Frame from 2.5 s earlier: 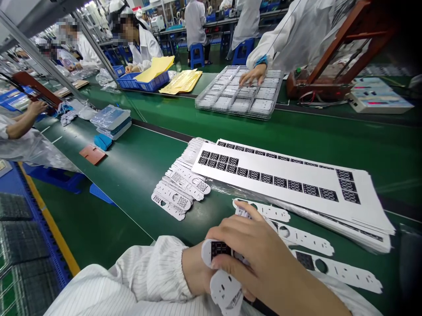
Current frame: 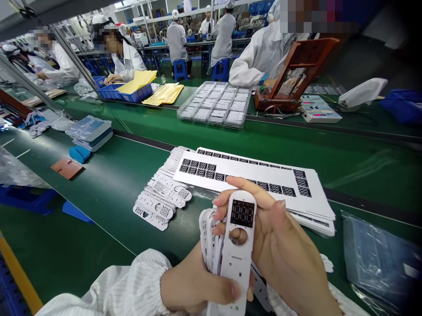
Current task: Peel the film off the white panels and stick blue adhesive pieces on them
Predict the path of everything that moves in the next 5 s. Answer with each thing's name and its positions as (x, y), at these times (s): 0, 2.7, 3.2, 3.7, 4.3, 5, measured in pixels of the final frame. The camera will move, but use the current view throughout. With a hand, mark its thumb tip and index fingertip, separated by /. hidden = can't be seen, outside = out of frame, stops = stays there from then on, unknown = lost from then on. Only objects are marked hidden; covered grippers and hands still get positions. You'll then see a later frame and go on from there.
bunch of white panels: (210, 246) hidden hidden hidden (195, 238) (194, 252)
white panel: hidden (213, 258) (213, 259) (226, 250) (238, 252) (242, 238)
white sheet of black stickers: (249, 179) (249, 179) (249, 179) (249, 179) (249, 179) (235, 182)
right hand: (278, 193)/(234, 181) (228, 241)/(232, 246) (229, 239)/(231, 243) (222, 228)/(225, 231) (241, 211)/(253, 234) (270, 189)/(275, 182)

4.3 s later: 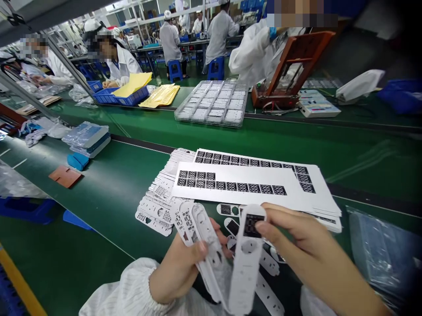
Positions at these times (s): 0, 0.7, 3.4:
bunch of white panels: (201, 246) (200, 259) (207, 280)
white panel: (247, 259) (248, 242) hidden
white panel: hidden (199, 243) (222, 257)
left hand: (206, 236)/(215, 224) (199, 212)/(223, 218) (224, 229)/(225, 249)
right hand: (247, 216)/(261, 238) (274, 188)/(278, 180) (224, 245)/(221, 257)

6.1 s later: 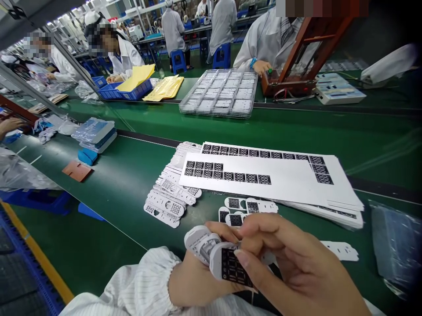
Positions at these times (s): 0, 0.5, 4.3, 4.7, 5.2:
bunch of white panels: (201, 244) (205, 230) hidden hidden hidden
white panel: (231, 265) (236, 247) hidden hidden hidden
white panel: hidden hidden (208, 269) (204, 262) (205, 258)
left hand: (251, 292)/(230, 242) (249, 278)/(229, 233) unknown
right hand: (240, 244)/(234, 234) (235, 227)/(229, 210) (216, 256)/(211, 259) (218, 246)/(214, 256) (209, 246)/(199, 229)

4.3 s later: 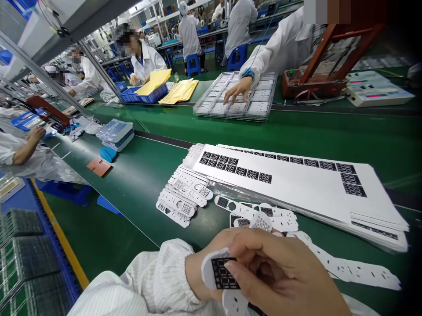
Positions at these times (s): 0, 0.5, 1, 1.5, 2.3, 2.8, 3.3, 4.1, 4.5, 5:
bunch of white panels: hidden hidden hidden (225, 281) (226, 249) (209, 235) (210, 237) (215, 244) (243, 229) (249, 250)
white panel: (221, 270) (217, 263) (217, 259) (240, 256) (259, 275) hidden hidden hidden hidden hidden
black display sticker: (265, 178) (265, 178) (265, 178) (265, 178) (265, 178) (265, 178) (265, 178) (272, 173) (284, 184) (283, 223)
right hand: (229, 258)/(224, 261) (231, 249)/(227, 258) (222, 248)/(212, 230) (246, 233)/(247, 250) (255, 238)/(265, 270) (264, 178)/(268, 168) (264, 181)/(264, 168) (278, 173)/(271, 174) (289, 194)/(280, 189) unknown

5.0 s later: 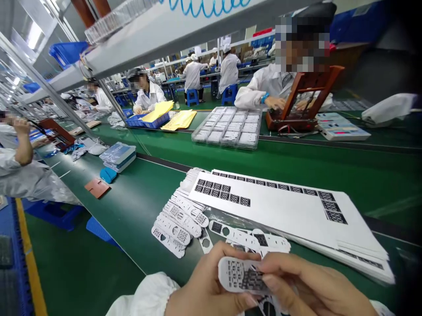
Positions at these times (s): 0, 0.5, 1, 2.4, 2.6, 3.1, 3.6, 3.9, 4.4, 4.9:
bunch of white panels: (239, 276) (239, 298) (238, 296) (234, 269) hidden hidden hidden hidden hidden hidden
black display sticker: (257, 245) (251, 299) (248, 294) (235, 268) hidden hidden hidden hidden hidden hidden
second bunch of white panels: (171, 234) (171, 234) (171, 234) (171, 234) (171, 234) (179, 232) (180, 230) (180, 231) stops
left hand: (256, 304)/(246, 265) outside/(249, 281) outside/(251, 276) (239, 302)/(233, 238) (183, 267)/(195, 226) (170, 234)/(180, 222) (176, 229)/(185, 214) (173, 227)/(186, 214) (171, 229)/(182, 215) (169, 228)/(176, 224)

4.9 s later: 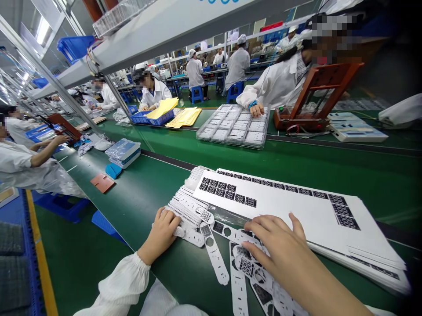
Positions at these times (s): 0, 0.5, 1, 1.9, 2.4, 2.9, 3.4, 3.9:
second bunch of white panels: (186, 231) (183, 233) (183, 234) (217, 275) (229, 307) (229, 304) (226, 304) (236, 294)
white panel: hidden hidden hidden (204, 249) (293, 249) (221, 275) (213, 282) (217, 293)
left hand: (173, 225)/(180, 222) (175, 225)/(182, 216) (173, 228)/(182, 218) (224, 267)/(226, 249) (243, 296)/(269, 293) (226, 246)/(249, 271) (232, 243)/(257, 289) (226, 247)/(263, 287)
right hand: (244, 236)/(243, 233) (243, 237)/(241, 234) (242, 238)/(240, 236) (223, 255)/(221, 215) (313, 211)/(311, 209) (229, 232)/(225, 229) (224, 244)/(218, 250) (236, 272)/(230, 277)

